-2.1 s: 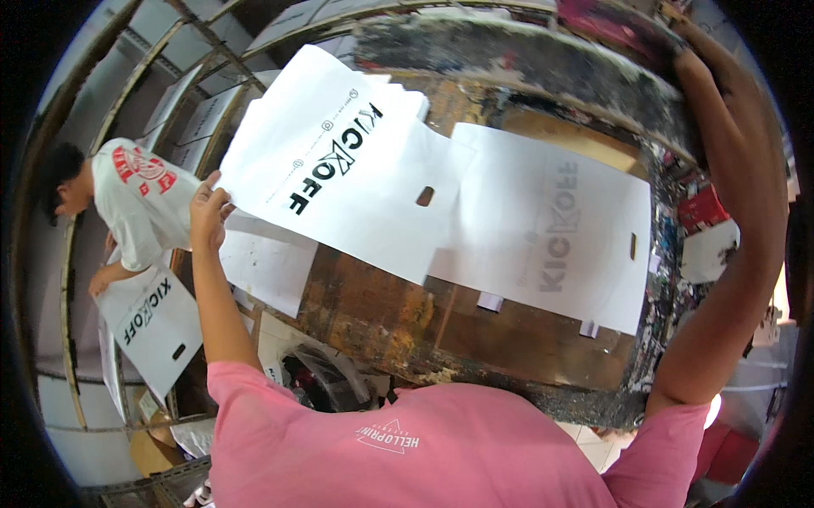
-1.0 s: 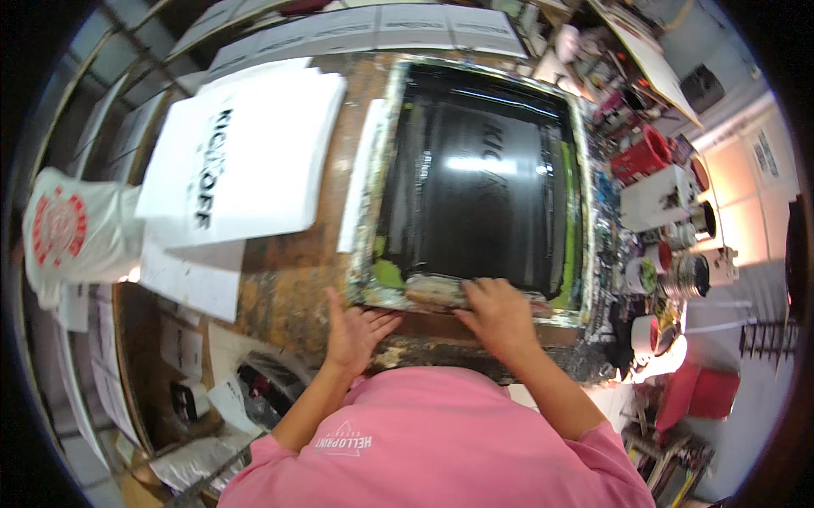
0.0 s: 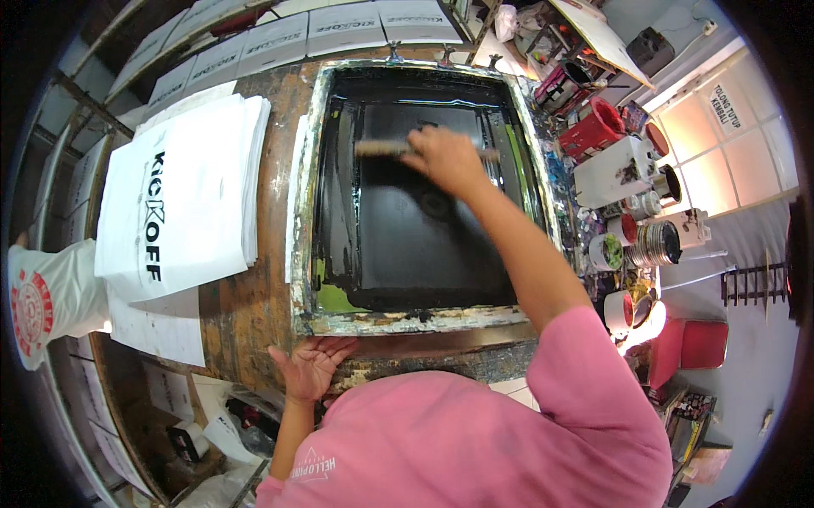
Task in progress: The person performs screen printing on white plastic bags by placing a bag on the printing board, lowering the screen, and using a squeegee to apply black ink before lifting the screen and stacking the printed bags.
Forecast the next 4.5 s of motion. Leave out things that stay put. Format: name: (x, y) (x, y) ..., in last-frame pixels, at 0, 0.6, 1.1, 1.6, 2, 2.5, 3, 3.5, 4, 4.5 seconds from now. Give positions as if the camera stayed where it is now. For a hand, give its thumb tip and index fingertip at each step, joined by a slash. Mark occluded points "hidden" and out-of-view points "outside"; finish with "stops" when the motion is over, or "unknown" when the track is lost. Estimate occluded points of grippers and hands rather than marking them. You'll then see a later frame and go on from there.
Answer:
wooden screen printing frame: (422, 203) (437, 163) (361, 70) (340, 74) (363, 77) (371, 70) (374, 67) (429, 195) (420, 196) (420, 196)
wooden squeegee: (426, 151) (470, 182) (461, 4) (454, 14) (466, 18) outside outside (439, 301) (422, 172) (423, 98)
white KICKOFF plastic bag: (294, 197) (294, 197) (294, 197) (410, 197) (414, 185) (239, 234) (192, 233) (185, 237) stops
left hand: (265, 349)/(326, 333) (183, 363)/(268, 262) (369, 301)/(318, 260) (380, 290)/(319, 252) (307, 220)/(280, 193) (127, 273)/(115, 249) (130, 232)/(107, 222) (271, 327)/(335, 312) (280, 347)/(339, 336) (266, 356)/(331, 331)
right hand: (404, 162)/(417, 149) (449, 205)/(491, 180) outside/(554, 33) (498, 1)/(540, 49) (495, 15)/outside outside (511, 9)/outside (426, 317)/(434, 295) (407, 186)/(414, 168) (403, 106)/(416, 96)

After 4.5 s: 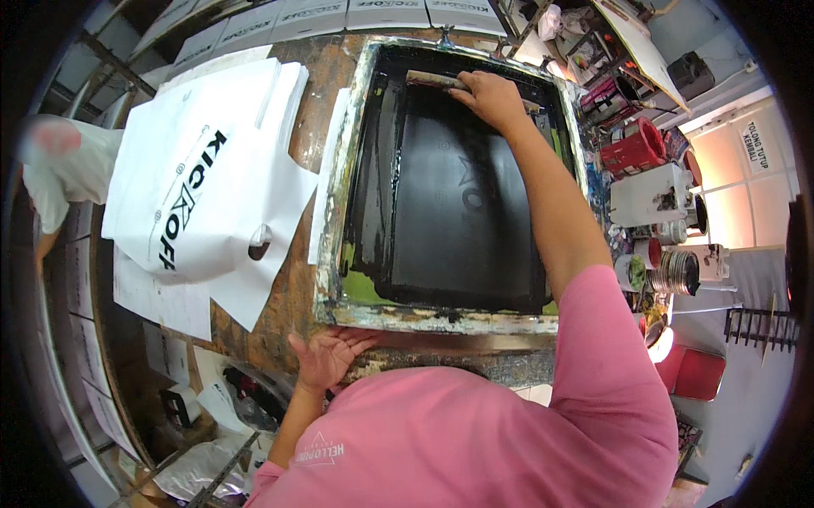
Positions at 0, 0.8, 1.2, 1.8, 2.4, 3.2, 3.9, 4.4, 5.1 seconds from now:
wooden screen printing frame: (455, 188) (487, 191) (445, 62) (416, 33) (421, 58) (468, 185) (454, 187) (454, 187) (469, 180)
wooden squeegee: (471, 89) (536, 197) (555, 124) outside (569, 3) (476, 295) (463, 115) (466, 110) (517, 208)
white KICKOFF plastic bag: (328, 165) (328, 165) (328, 165) (468, 184) (246, 208) (206, 206) stops
left hand: (279, 338)/(351, 318) (200, 351)/(316, 246) (396, 299)/(349, 249) (363, 220)/(338, 193) (129, 233)/(124, 214) (280, 315)/(341, 299) (289, 334)/(339, 326) (275, 337)/(339, 317) (201, 378)/(305, 265)
right hand: (449, 94)/(463, 86) (519, 228)/(554, 188) (632, 41)/(638, 122) outside/(641, 44) (616, 24)/(626, 26) (461, 318)/(470, 292) (443, 122)/(453, 109) (444, 115)/(458, 105) (506, 235)/(543, 202)

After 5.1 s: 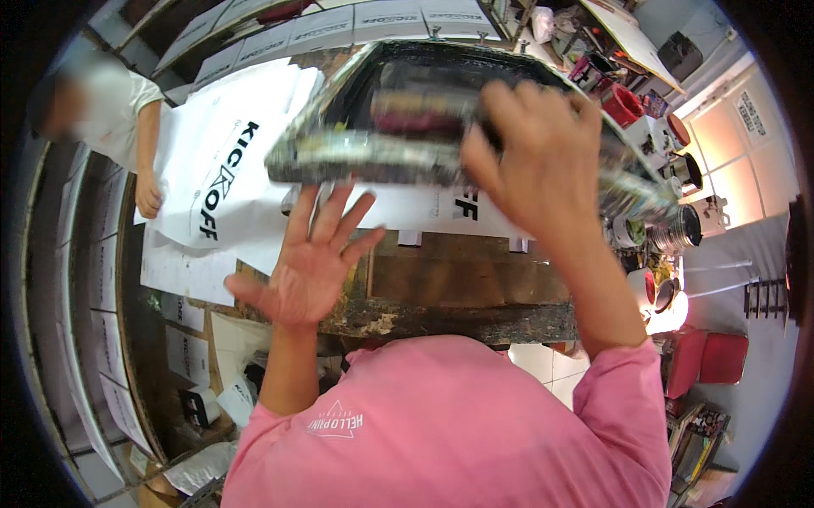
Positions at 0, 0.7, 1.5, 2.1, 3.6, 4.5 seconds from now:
wooden screen printing frame: (452, 133) (397, 40) (421, 28) (432, 26) (477, 26) (509, 60)
white KICKOFF plastic bag: (432, 210) (448, 159) (369, 171) (269, 145) stops
white KICKOFF plastic bag: hidden hidden (501, 123) (501, 123) (465, 161) (448, 164)
left hand: (223, 280)/(322, 185) (403, 252)/(351, 215) (224, 203)/(207, 178) (159, 184)/(141, 171) (352, 149)/(343, 147) (343, 191)/(315, 163)
right hand: (467, 140)/(490, 114) outside/(501, 2) outside/(516, 2) outside outside/(534, 4) outside

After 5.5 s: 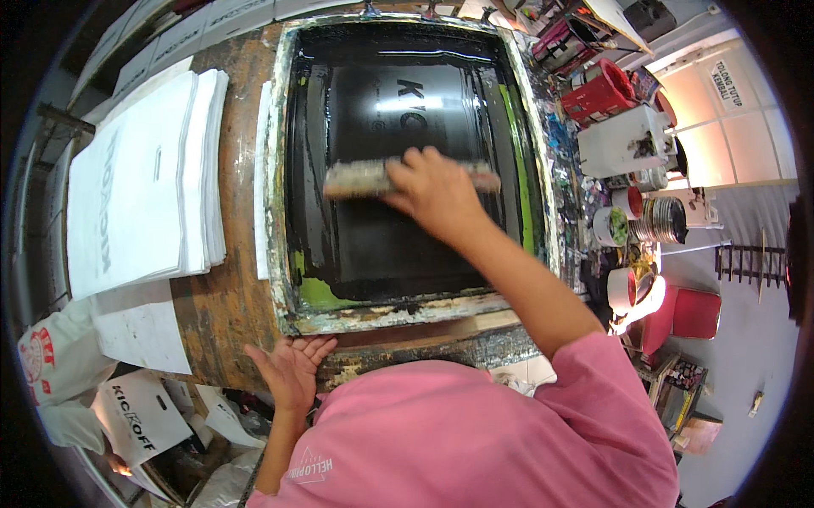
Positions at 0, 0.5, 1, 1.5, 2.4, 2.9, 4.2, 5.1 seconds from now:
wooden screen printing frame: (407, 171) (407, 171) (425, 172) (380, 64) (341, 2) (341, 27) (411, 171) (408, 169)
wooden squeegee: (412, 179) (407, 48) (442, 267) outside hidden hidden (408, 182) (426, 225)
white KICKOFF plastic bag: (263, 184) (263, 184) (263, 184) (263, 184) (384, 163) (216, 245) (111, 462) (111, 462)
left hand: (241, 346)/(296, 337) (239, 355)/(290, 335) (225, 353)/(287, 327) (344, 281)/(281, 236) (256, 249)/(222, 220) (100, 307)/(87, 283) (251, 340)/(312, 327) (251, 347)/(310, 320)
right hand: (391, 198)/(396, 171) (379, 57)/(388, 44) (409, 278)/(426, 247) outside/(583, 26) unknown

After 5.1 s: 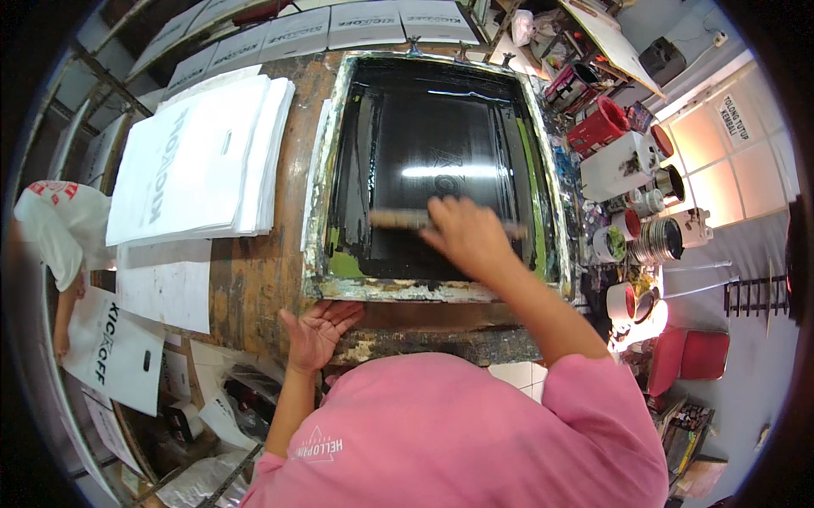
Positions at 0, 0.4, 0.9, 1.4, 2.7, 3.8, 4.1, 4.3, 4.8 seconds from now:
wooden screen printing frame: (435, 180) (439, 148) (386, 56) (378, 33) (431, 27) (391, 33) (426, 36) (422, 35) (439, 177)
wooden squeegee: (445, 224) (475, 143) hidden hidden outside outside outside outside (445, 276)
white KICKOFF plastic bag: (309, 190) (309, 190) (427, 182) (431, 177) (434, 180) (241, 175) (206, 174) (118, 203) (118, 203)
left hand: (276, 311)/(335, 295) (195, 288)/(289, 211) (379, 271)/(336, 231) (374, 227)/(342, 199) (328, 186)/(322, 185) (115, 194)/(118, 193) (97, 225)/(100, 224) (124, 200)/(121, 195) (282, 285)/(346, 287)
right hand: (426, 233)/(442, 216) (467, 168)/(494, 136) outside/(543, 30) outside/(540, 0) outside outside outside/(567, 32) outside/(527, 5) (429, 294)/(437, 273)

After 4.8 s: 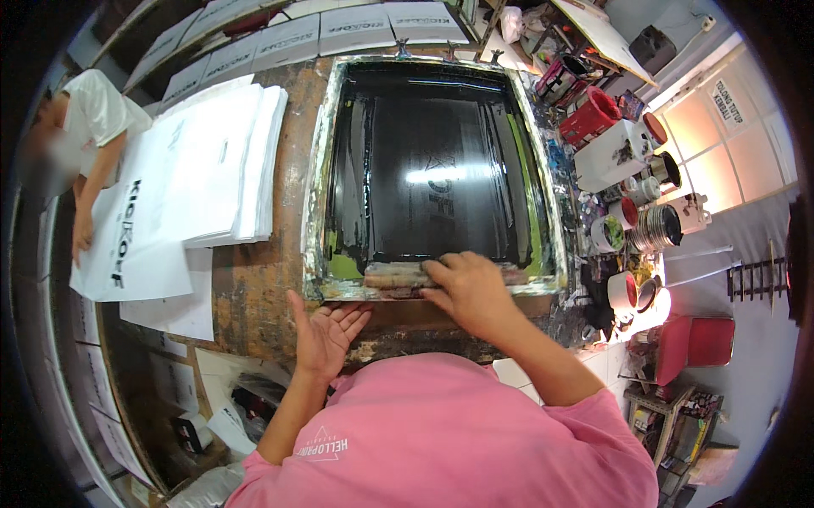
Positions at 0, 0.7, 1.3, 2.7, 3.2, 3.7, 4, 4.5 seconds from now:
wooden screen printing frame: (432, 178) (429, 184) (434, 179) (408, 68) (414, 66) (413, 65) (394, 58) (365, 54)
wooden squeegee: (443, 274) (429, 92) (451, 237) outside outside outside outside outside
white KICKOFF plastic bag: (309, 190) (309, 190) hidden (417, 142) (177, 219) (61, 269) stops
left hand: (283, 292)/(347, 291) (293, 324)/(346, 307) (285, 317)/(343, 300) (309, 211)/(287, 191) (125, 247)/(113, 219) (135, 214)/(122, 202) (244, 157)/(231, 151) (247, 153)/(239, 137)
right hand: (428, 293)/(435, 272) (411, 95)/(420, 90) (428, 247)/(439, 225) outside outside outside outside outside

